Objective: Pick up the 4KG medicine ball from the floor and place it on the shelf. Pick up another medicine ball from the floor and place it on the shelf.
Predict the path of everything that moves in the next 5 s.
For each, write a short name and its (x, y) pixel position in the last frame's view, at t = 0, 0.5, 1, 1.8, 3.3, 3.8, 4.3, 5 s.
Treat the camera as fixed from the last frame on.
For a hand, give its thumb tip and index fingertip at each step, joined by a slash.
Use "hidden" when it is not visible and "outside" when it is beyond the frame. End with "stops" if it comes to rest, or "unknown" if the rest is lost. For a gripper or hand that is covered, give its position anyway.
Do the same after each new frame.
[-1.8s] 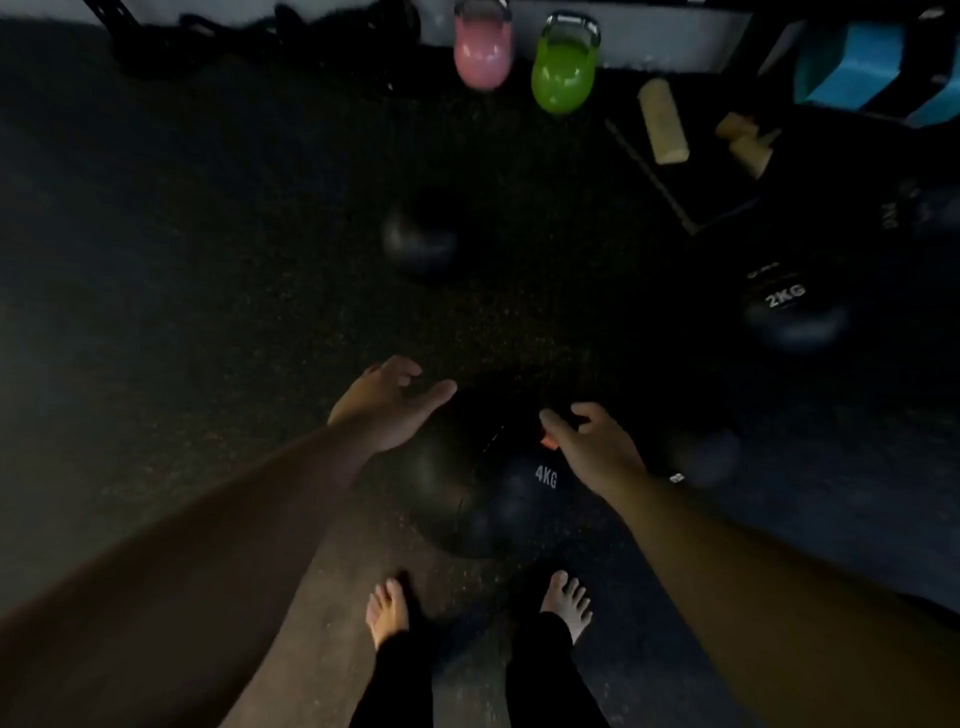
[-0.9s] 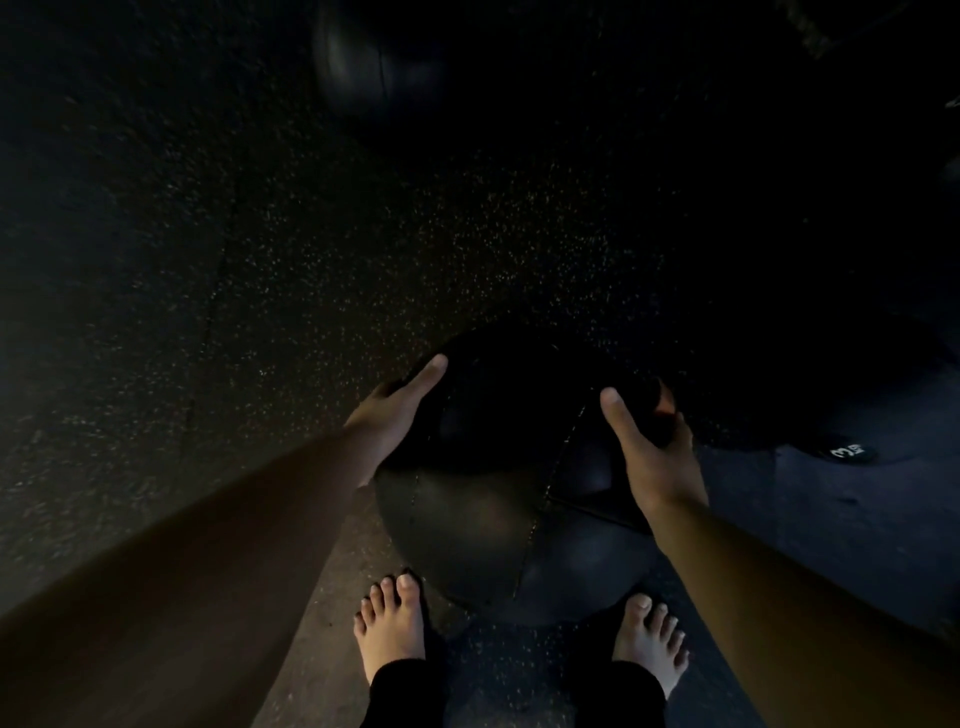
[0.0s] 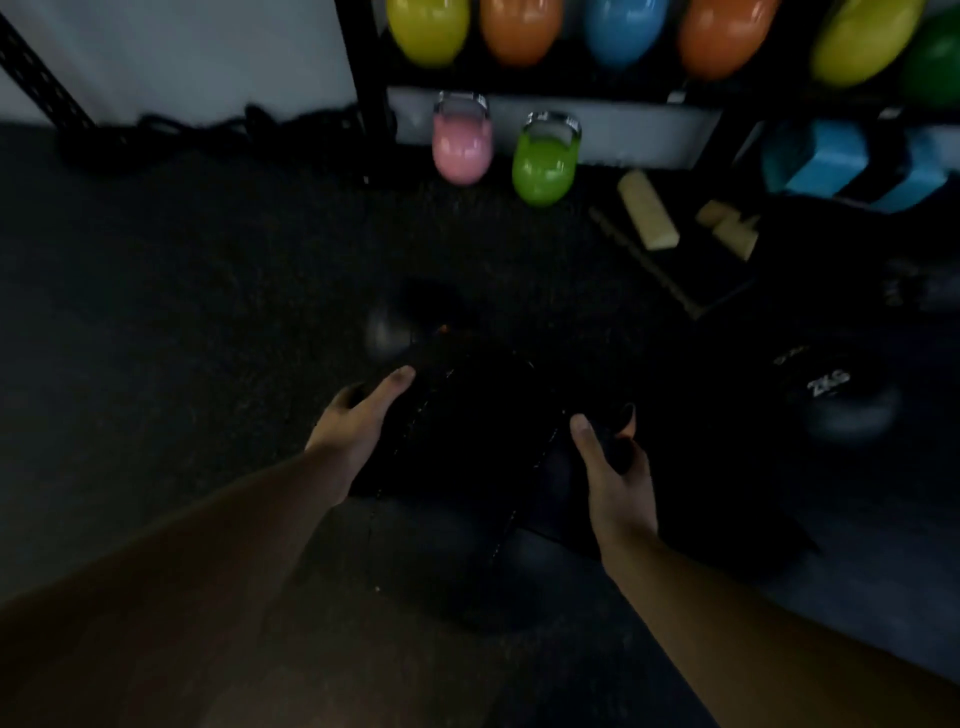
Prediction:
large black 4KG medicine ball: (483, 480) hidden hidden hidden outside stops

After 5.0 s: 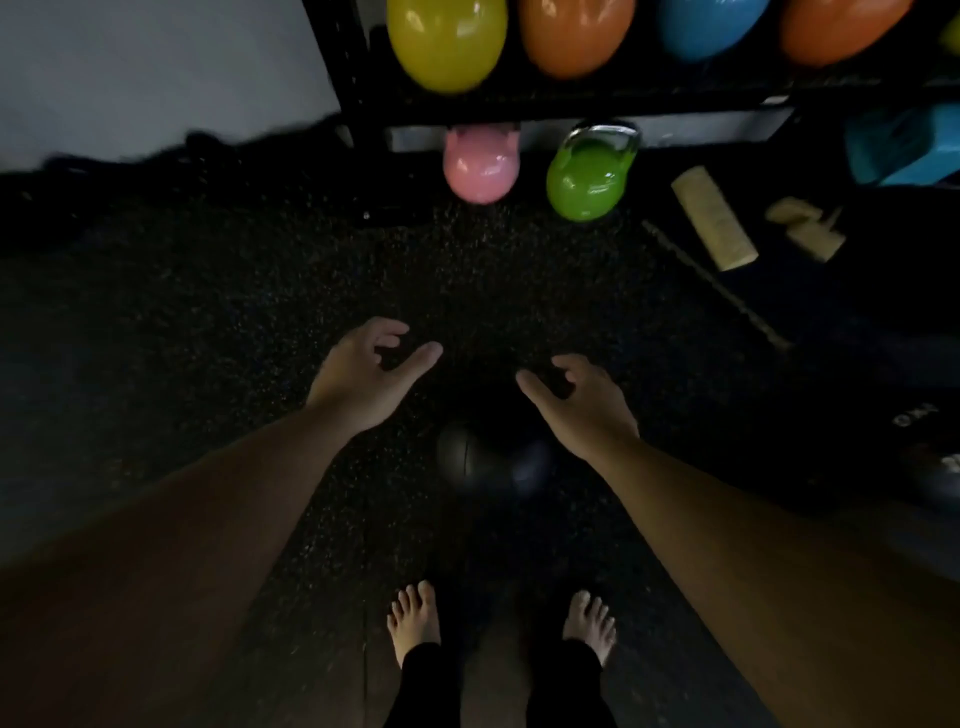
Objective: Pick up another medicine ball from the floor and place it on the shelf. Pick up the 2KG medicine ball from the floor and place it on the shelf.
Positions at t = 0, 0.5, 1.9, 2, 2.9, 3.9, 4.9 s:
left hand: (443, 342)/(412, 331) (469, 406)/(447, 406) unknown
right hand: (520, 370)/(550, 356) (507, 406)/(542, 394) unknown

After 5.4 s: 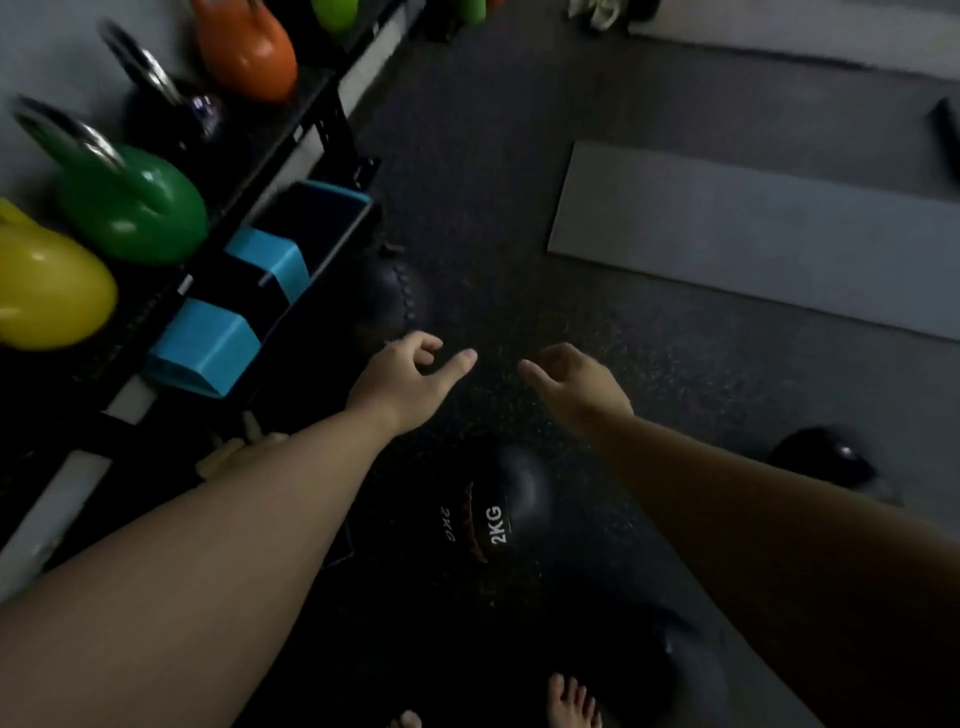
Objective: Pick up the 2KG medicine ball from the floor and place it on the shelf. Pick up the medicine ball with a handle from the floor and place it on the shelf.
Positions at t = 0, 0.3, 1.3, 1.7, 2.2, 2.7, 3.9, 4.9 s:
black 2KG medicine ball with red stitching: (492, 503) (492, 503) (398, 336) hidden hidden hidden hidden hidden
left hand: (478, 347)/(447, 351) (482, 436)/(460, 432) (335, 272)/(310, 281) unknown
right hand: (517, 359)/(537, 362) (513, 442)/(538, 433) (414, 255)/(465, 245) unknown

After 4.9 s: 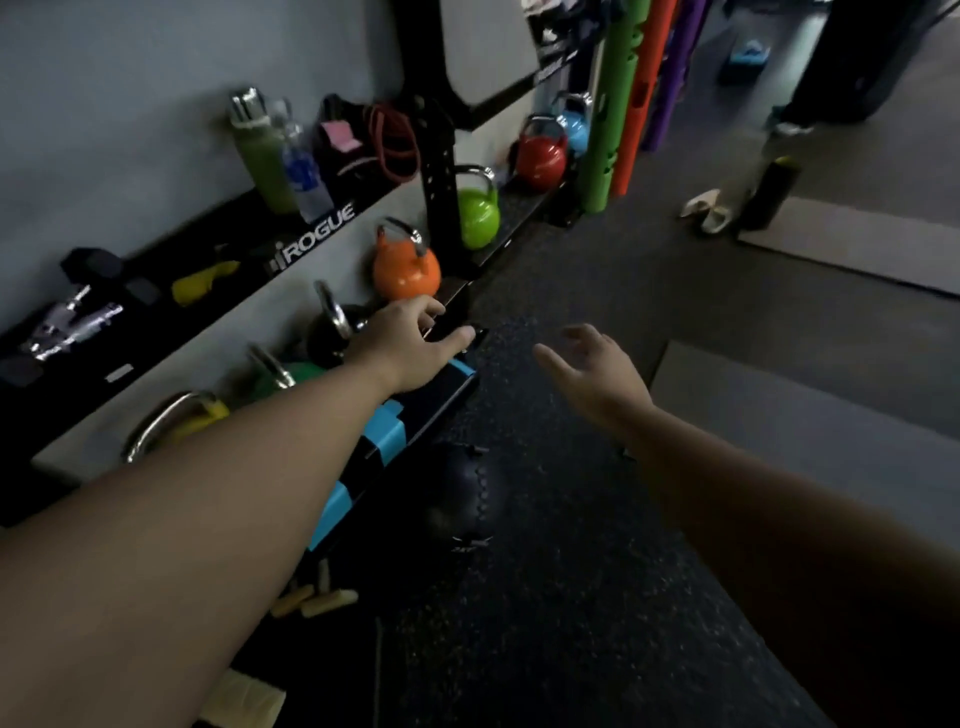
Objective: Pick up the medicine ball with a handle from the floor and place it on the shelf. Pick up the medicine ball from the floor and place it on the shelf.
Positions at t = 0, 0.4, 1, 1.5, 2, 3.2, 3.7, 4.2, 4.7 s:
black laced medicine ball with handle loops: (447, 498) (447, 498) (450, 497) (446, 473) (379, 296) outside outside outside hidden
left hand: (475, 336)/(447, 326) (458, 417)/(440, 409) (426, 459)/(408, 464) (424, 440)/(401, 439) (342, 238)/(325, 251) outside outside outside unknown
right hand: (528, 349)/(557, 338) (473, 433)/(495, 420) (461, 461)/(491, 451) (466, 444)/(494, 430) (421, 238)/(458, 222) outside outside outside unknown

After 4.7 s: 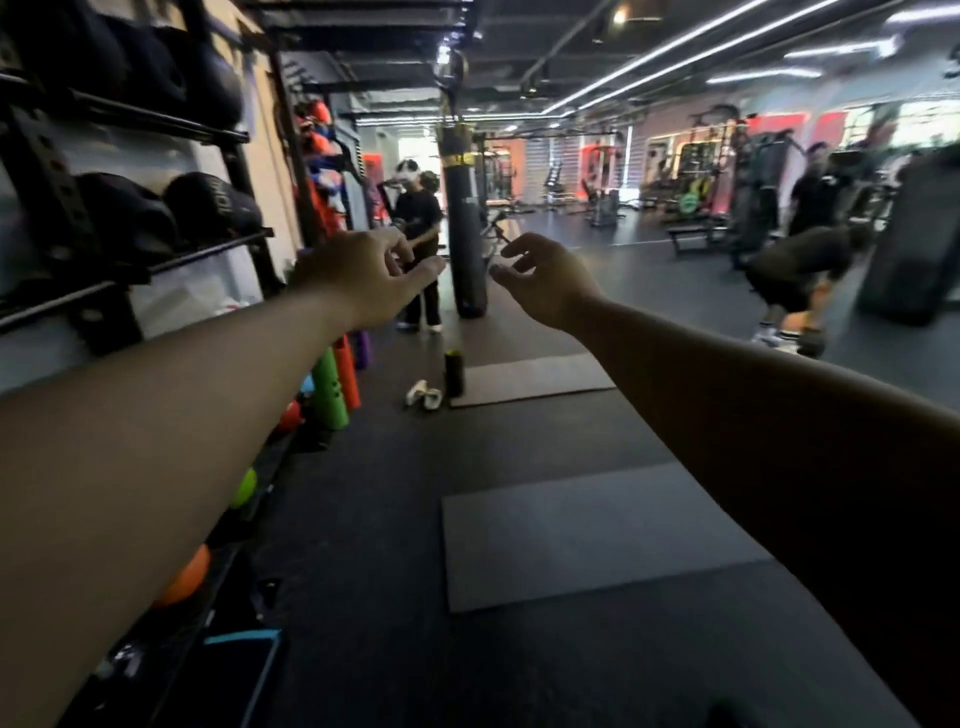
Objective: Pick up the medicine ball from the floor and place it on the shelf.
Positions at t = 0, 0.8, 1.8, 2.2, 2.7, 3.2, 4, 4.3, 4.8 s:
small matte black medicine ball: hidden outside outside outside outside outside (51, 419) (10, 263) outside
left hand: (447, 262)/(411, 274) outside outside outside outside outside outside outside outside
right hand: (493, 268)/(505, 263) outside outside outside outside outside (69, 326)/(142, 294) (19, 190)/(70, 179) outside/(27, 143)

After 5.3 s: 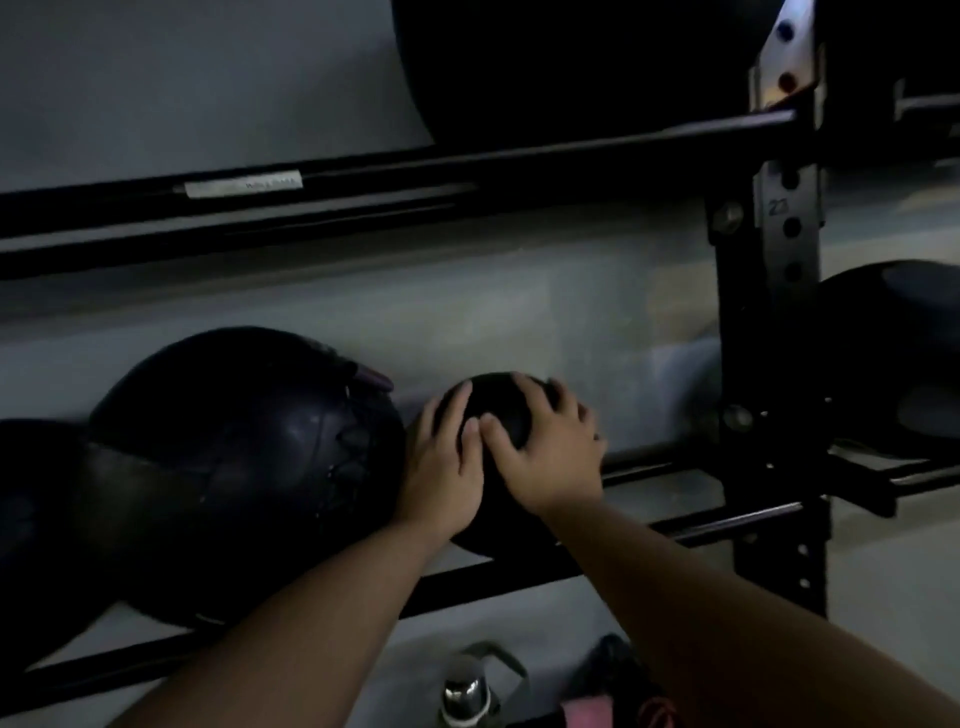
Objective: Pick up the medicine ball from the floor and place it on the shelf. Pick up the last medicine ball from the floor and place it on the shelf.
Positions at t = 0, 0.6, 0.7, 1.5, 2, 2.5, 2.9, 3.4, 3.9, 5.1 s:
small matte black medicine ball: (502, 465) (535, 473) (539, 479) (438, 560) stops
left hand: (477, 411)/(470, 388) (534, 438)/(512, 391) (546, 438)/(521, 393) unknown
right hand: (488, 412)/(518, 370) (560, 445)/(584, 386) (587, 449)/(614, 387) unknown

